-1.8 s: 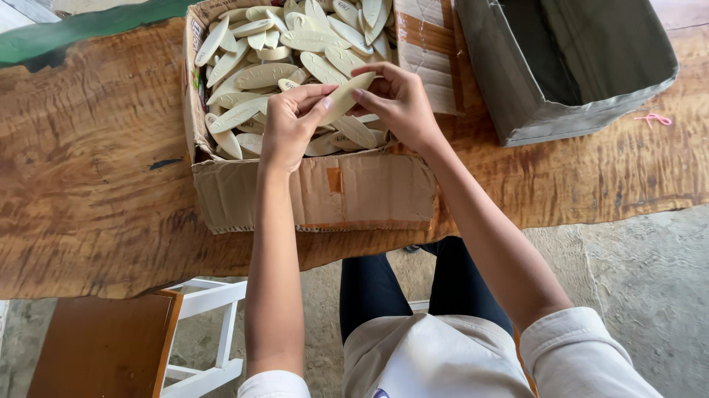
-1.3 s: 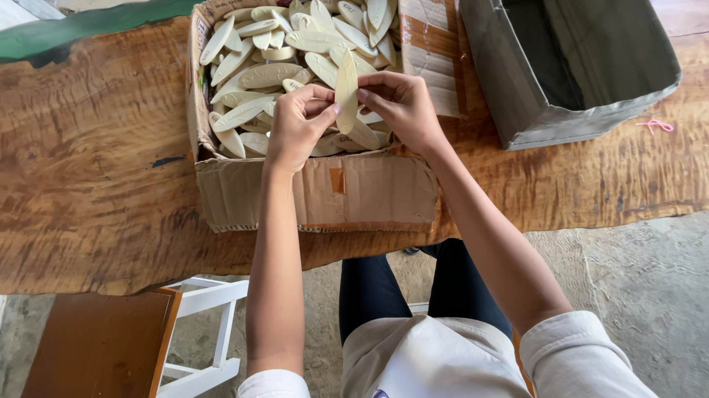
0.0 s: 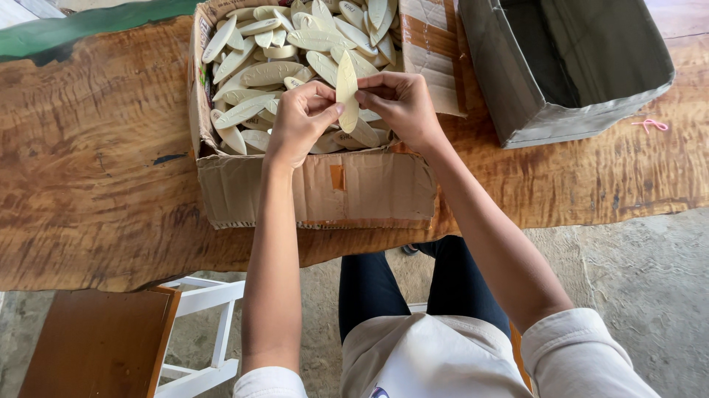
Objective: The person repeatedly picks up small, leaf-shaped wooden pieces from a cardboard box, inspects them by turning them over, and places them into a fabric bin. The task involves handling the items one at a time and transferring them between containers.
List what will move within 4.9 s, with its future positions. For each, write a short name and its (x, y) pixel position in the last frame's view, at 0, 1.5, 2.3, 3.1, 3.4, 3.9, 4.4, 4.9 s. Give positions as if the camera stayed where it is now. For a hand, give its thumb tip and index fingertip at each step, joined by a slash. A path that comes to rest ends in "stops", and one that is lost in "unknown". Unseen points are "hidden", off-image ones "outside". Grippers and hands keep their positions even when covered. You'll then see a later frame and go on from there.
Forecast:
left hand: (345, 107)/(342, 106) (352, 108)/(344, 110) (349, 106)/(348, 104) (343, 97)/(341, 98) (329, 85)/(333, 85) stops
right hand: (354, 96)/(353, 85) (355, 86)/(353, 93) (365, 75)/(354, 51) (372, 72)/(365, 72) (373, 74)/(364, 75) (373, 76)/(364, 77) (383, 63)/(363, 72) (387, 59)/(363, 68)

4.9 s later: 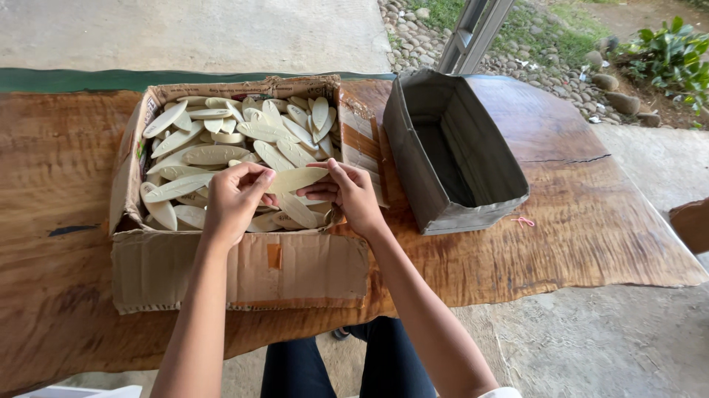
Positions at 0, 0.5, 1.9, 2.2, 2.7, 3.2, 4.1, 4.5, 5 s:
pale leaf-shaped wooden piece: (295, 179) (342, 155) (430, 161) hidden hidden hidden hidden hidden hidden
pale leaf-shaped wooden piece: (267, 133) (267, 133) (267, 133) (267, 133) (270, 133) (281, 124) (277, 183) stops
left hand: (271, 173)/(275, 175) (273, 176)/(277, 178) (281, 173)/(287, 180) (266, 172)/(272, 175) (267, 172)/(269, 177) (262, 168)/(265, 176) (249, 169)/(258, 173) (256, 173)/(260, 165) (254, 172)/(254, 157)
right hand: (328, 160)/(306, 163) (366, 156)/(361, 146) (432, 151)/(429, 153) (387, 102)/(385, 99) (278, 145)/(282, 133) (293, 134)/(294, 130) (301, 173)/(294, 174) stops

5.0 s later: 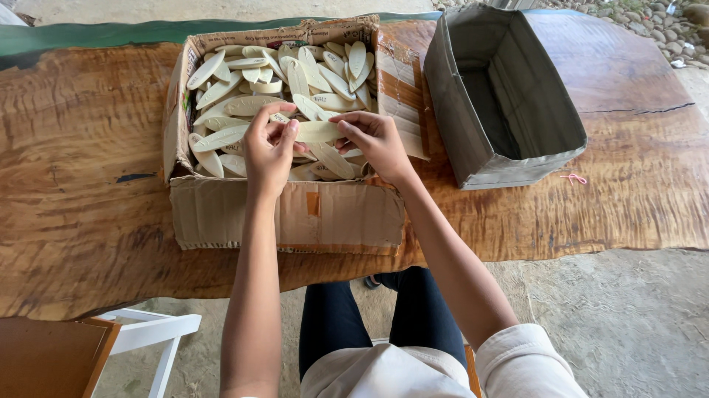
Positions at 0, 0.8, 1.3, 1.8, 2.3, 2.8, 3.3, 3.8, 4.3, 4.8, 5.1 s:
pale leaf-shaped wooden piece: (316, 132) (316, 139) (318, 136) (321, 126) (347, 122) (512, 52) (481, 90) (474, 94) (470, 96) (484, 95) hidden
left hand: (293, 123)/(294, 107) (312, 131)/(307, 122) (307, 128)/(304, 120) (298, 122)/(294, 119) (291, 114)/(295, 113) (309, 123)/(312, 138) (311, 123)/(317, 130) (308, 122)/(315, 132) (313, 121)/(318, 133) (305, 121)/(308, 124) (302, 126)/(305, 126)
right hand: (341, 126)/(334, 120) (326, 140)/(331, 140) (332, 139)/(328, 135) (360, 108)/(333, 125) (383, 115)/(368, 119) (550, 45)/(535, 51) (514, 88)/(495, 94) (503, 101)/(496, 112) (488, 101)/(480, 104) (489, 31)/(498, 60) (360, 125)/(358, 111)

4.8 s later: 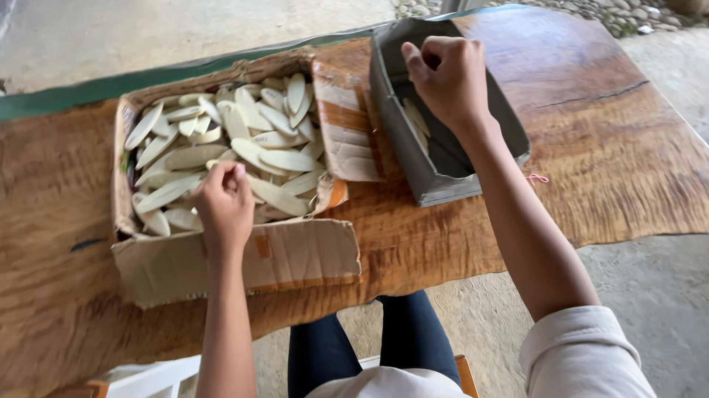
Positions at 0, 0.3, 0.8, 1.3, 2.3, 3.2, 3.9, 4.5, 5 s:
pale leaf-shaped wooden piece: (290, 160) (290, 160) (267, 157) (263, 176) (276, 164) stops
left hand: (236, 169)/(241, 171) (234, 175)/(238, 174) (235, 167)/(236, 165) (243, 151)/(245, 150) (262, 176)/(266, 178) stops
right hand: (407, 52)/(422, 80) (297, 163)/(294, 148) (276, 170)/(275, 161) (275, 182)/(271, 180) (277, 177)/(281, 178) (272, 180)/(280, 182) (282, 172)/(288, 182) stops

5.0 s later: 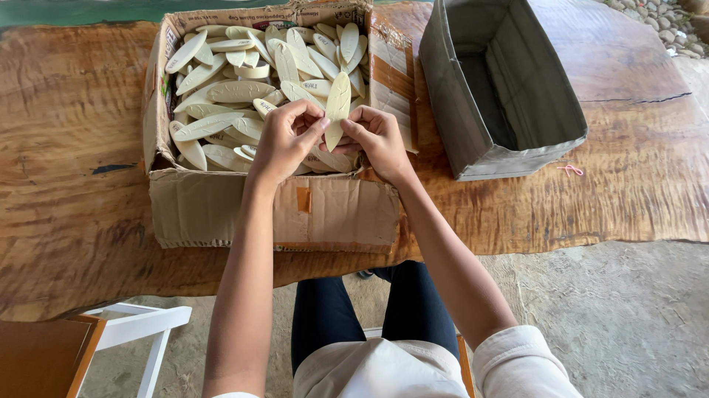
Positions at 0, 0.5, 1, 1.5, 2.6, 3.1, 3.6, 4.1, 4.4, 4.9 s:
pale leaf-shaped wooden piece: (337, 111) (338, 111) (327, 119) (322, 124) (318, 127) (318, 127) stops
left hand: (324, 118)/(326, 125) (326, 120)/(327, 125) (318, 115)/(323, 116) (314, 115)/(316, 121) (308, 109)/(307, 115) (312, 111)/(312, 116) (305, 102)/(314, 116) (315, 115)/(321, 120) (314, 112)/(320, 120) (312, 99)/(318, 128)
right hand: (343, 120)/(343, 129) (338, 116)/(340, 125) (333, 125)/(330, 127) (330, 133)/(324, 123) (328, 137)/(320, 125) (328, 137)/(321, 125) (330, 137)/(323, 125) (331, 134)/(326, 123) stops

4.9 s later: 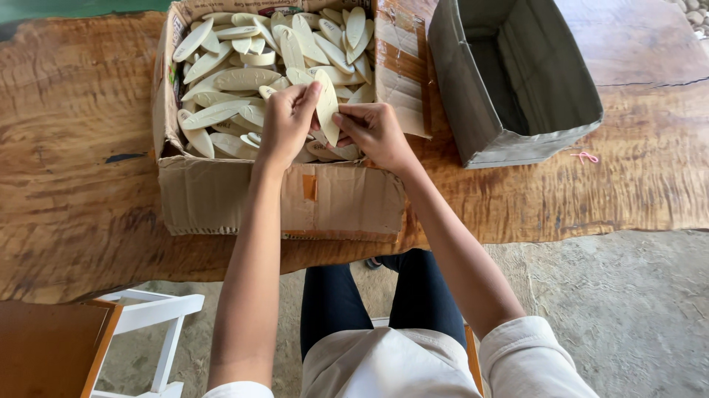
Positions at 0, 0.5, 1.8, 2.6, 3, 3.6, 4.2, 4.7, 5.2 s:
pale leaf-shaped wooden piece: (327, 107) (327, 107) (329, 112) (413, 51) (506, 17) (469, 76) hidden hidden hidden
left hand: (318, 84)/(324, 113) (322, 93)/(325, 115) (319, 92)/(321, 98) (356, 112)/(346, 104) (339, 98)/(336, 95) (340, 98)/(338, 97) (302, 89)/(316, 91) (272, 84)/(273, 73) (298, 82)/(293, 76)
right hand: (335, 116)/(328, 108) (335, 118)/(328, 108) (333, 121)/(329, 105) (409, 68)/(398, 48) (503, 5)/(507, 17) (464, 65)/(478, 69) (386, 42)/(402, 57) (324, 102)/(326, 94) (318, 119)/(315, 127)

